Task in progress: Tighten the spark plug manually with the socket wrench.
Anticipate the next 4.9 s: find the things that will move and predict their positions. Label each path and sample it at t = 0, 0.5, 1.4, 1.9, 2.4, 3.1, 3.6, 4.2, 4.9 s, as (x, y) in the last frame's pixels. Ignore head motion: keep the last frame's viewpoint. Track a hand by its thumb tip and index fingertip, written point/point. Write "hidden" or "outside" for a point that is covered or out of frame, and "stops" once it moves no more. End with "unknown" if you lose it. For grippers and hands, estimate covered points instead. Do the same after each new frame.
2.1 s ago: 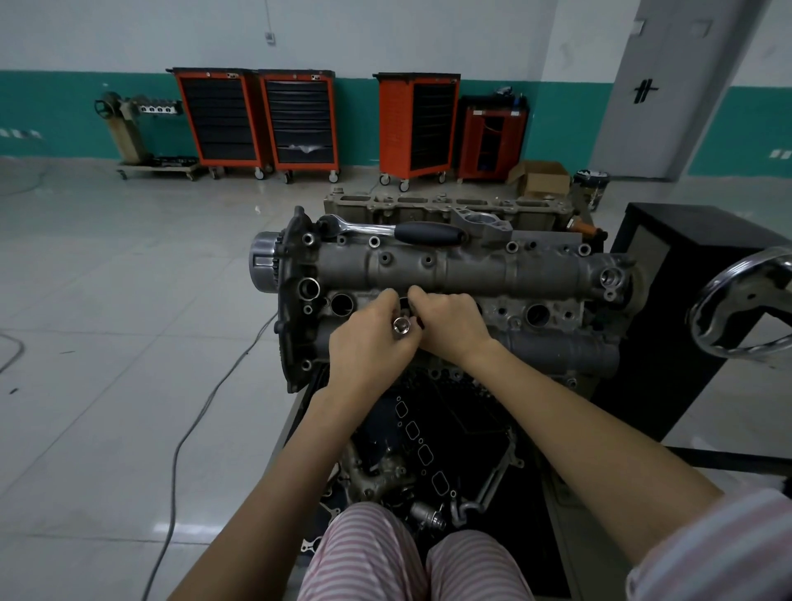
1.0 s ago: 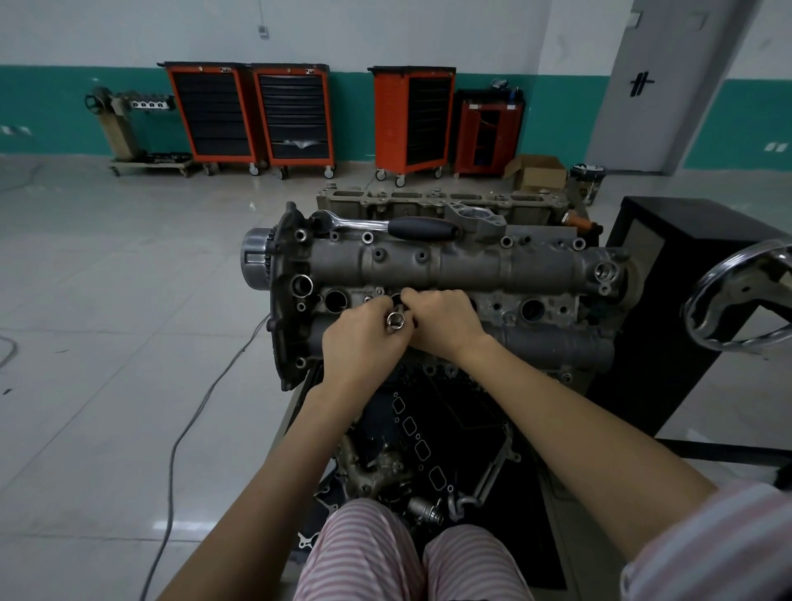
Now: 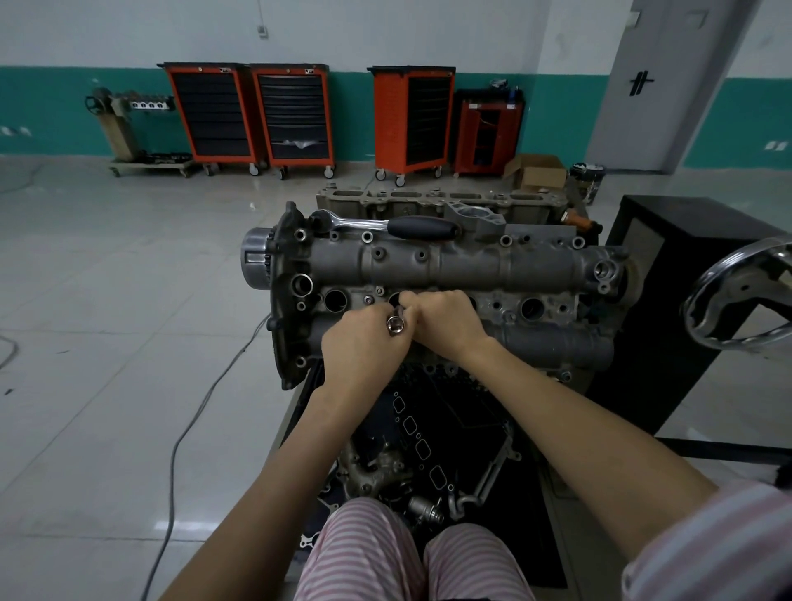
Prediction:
left hand: (411, 303)/(386, 338) (416, 306)/(388, 330) (408, 314)/(386, 318) (408, 318)/(386, 320) (404, 315)/(383, 324) (420, 309)/(391, 341) (416, 315)/(388, 337) (416, 319)/(388, 333) (412, 306)/(383, 339)
right hand: (407, 318)/(415, 315) (409, 323)/(416, 314) (399, 308)/(407, 295) (403, 314)/(412, 299) (401, 317)/(413, 301) (408, 317)/(416, 316) stops

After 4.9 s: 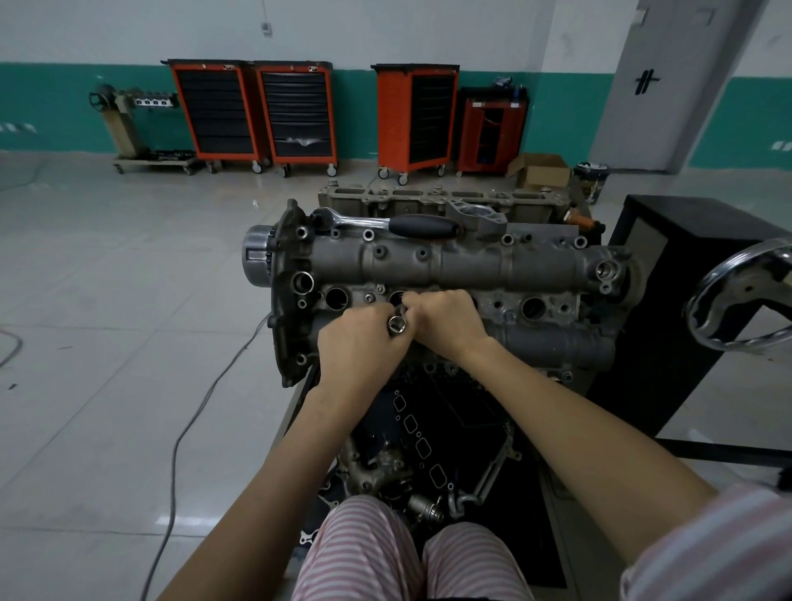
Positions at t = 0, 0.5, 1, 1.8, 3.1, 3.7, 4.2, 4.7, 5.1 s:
left hand: (412, 304)/(383, 338) (415, 305)/(386, 320) (413, 311)/(387, 315) (411, 299)/(380, 343) (404, 296)/(376, 344) (420, 305)/(381, 351) (405, 300)/(382, 331) (414, 303)/(381, 343) (408, 309)/(382, 312)
right hand: (407, 307)/(418, 316) (410, 320)/(417, 312) (405, 315)/(411, 299) (405, 322)/(420, 318) (400, 316)/(416, 315) (404, 316)/(418, 314) (404, 302)/(418, 305) (411, 322)/(418, 314) (403, 308)/(414, 303)

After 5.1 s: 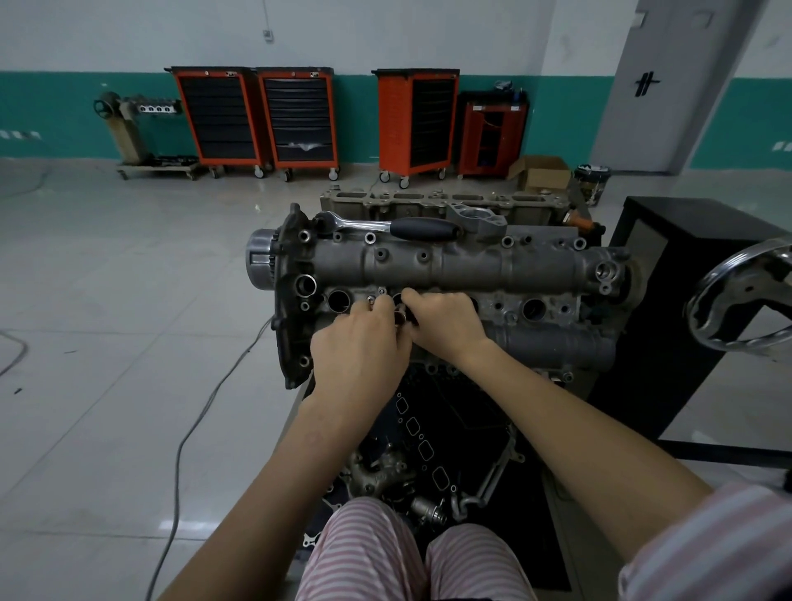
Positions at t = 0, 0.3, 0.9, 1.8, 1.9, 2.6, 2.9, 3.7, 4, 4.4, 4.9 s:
left hand: (409, 311)/(384, 314) (408, 300)/(382, 340) (381, 320)/(380, 305) (404, 298)/(376, 337) (404, 303)/(379, 308) (412, 299)/(375, 324) (404, 308)/(386, 302) (405, 302)/(378, 315) (396, 311)/(388, 297) (389, 313)/(376, 303) (388, 310)/(387, 302)

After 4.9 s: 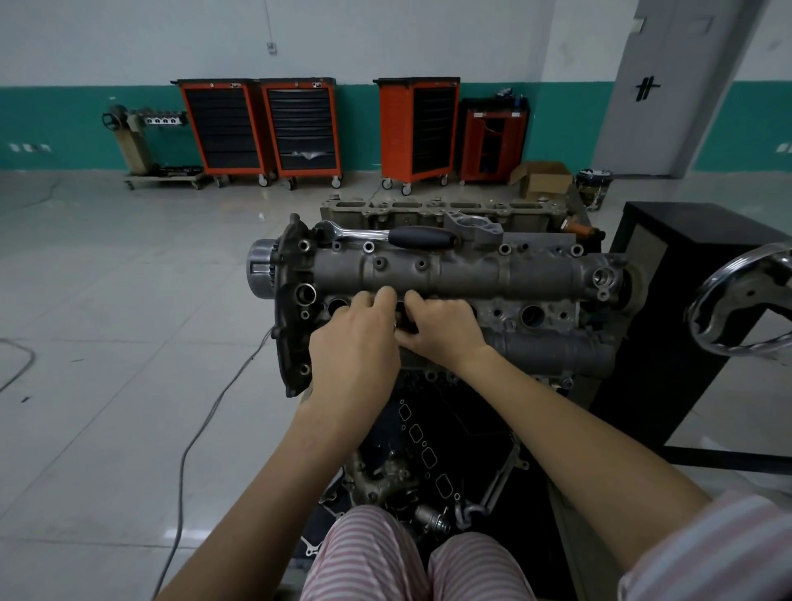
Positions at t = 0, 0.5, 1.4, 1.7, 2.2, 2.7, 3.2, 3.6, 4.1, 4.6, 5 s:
left hand: (386, 318)/(385, 310) (421, 317)/(383, 335) (406, 320)/(384, 317) (419, 316)/(378, 324) (414, 322)/(382, 316) (398, 328)/(379, 319) (387, 322)/(379, 311) (408, 313)/(379, 324) (405, 314)/(376, 335) (417, 318)/(382, 336) (407, 327)/(384, 311)

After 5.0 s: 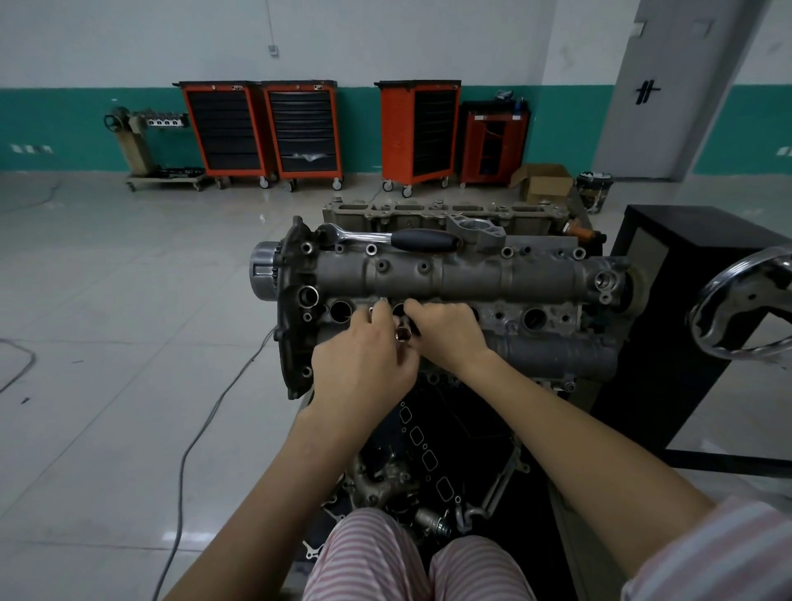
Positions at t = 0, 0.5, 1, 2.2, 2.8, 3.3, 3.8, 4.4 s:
left hand: (410, 330)/(387, 314) (410, 328)/(389, 321) (393, 327)/(386, 311) (399, 328)/(385, 307) (406, 325)/(386, 315) (406, 319)/(384, 335) (411, 315)/(387, 350) (404, 312)/(382, 351)

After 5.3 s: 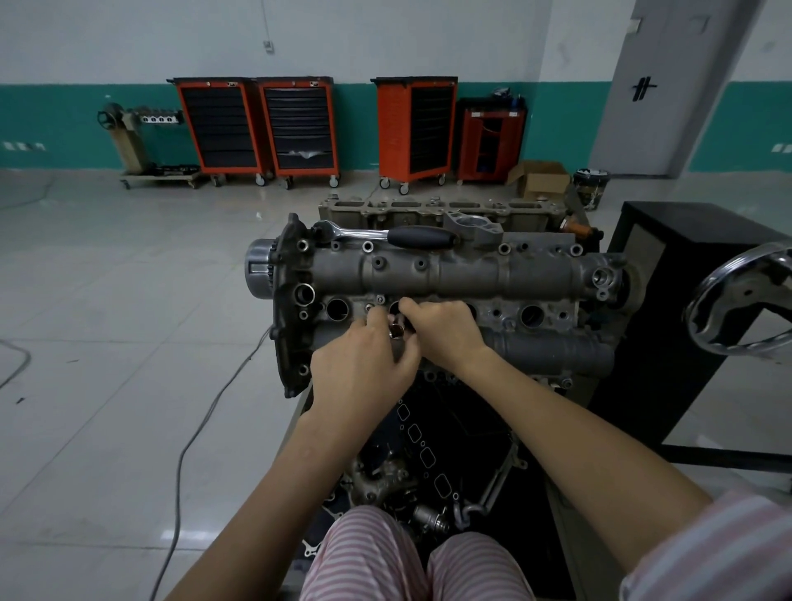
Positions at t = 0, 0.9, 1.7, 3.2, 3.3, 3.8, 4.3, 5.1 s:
left hand: (414, 324)/(384, 328) (408, 317)/(383, 338) (408, 324)/(384, 316) (406, 310)/(379, 349) (404, 311)/(379, 343) (406, 304)/(380, 338) (407, 306)/(378, 340) (388, 325)/(382, 316)
right hand: (404, 329)/(412, 313) (406, 315)/(414, 319) (405, 327)/(415, 314) (405, 314)/(419, 320) (404, 317)/(416, 315) (409, 317)/(419, 328) (409, 316)/(419, 325) (398, 316)/(416, 308)

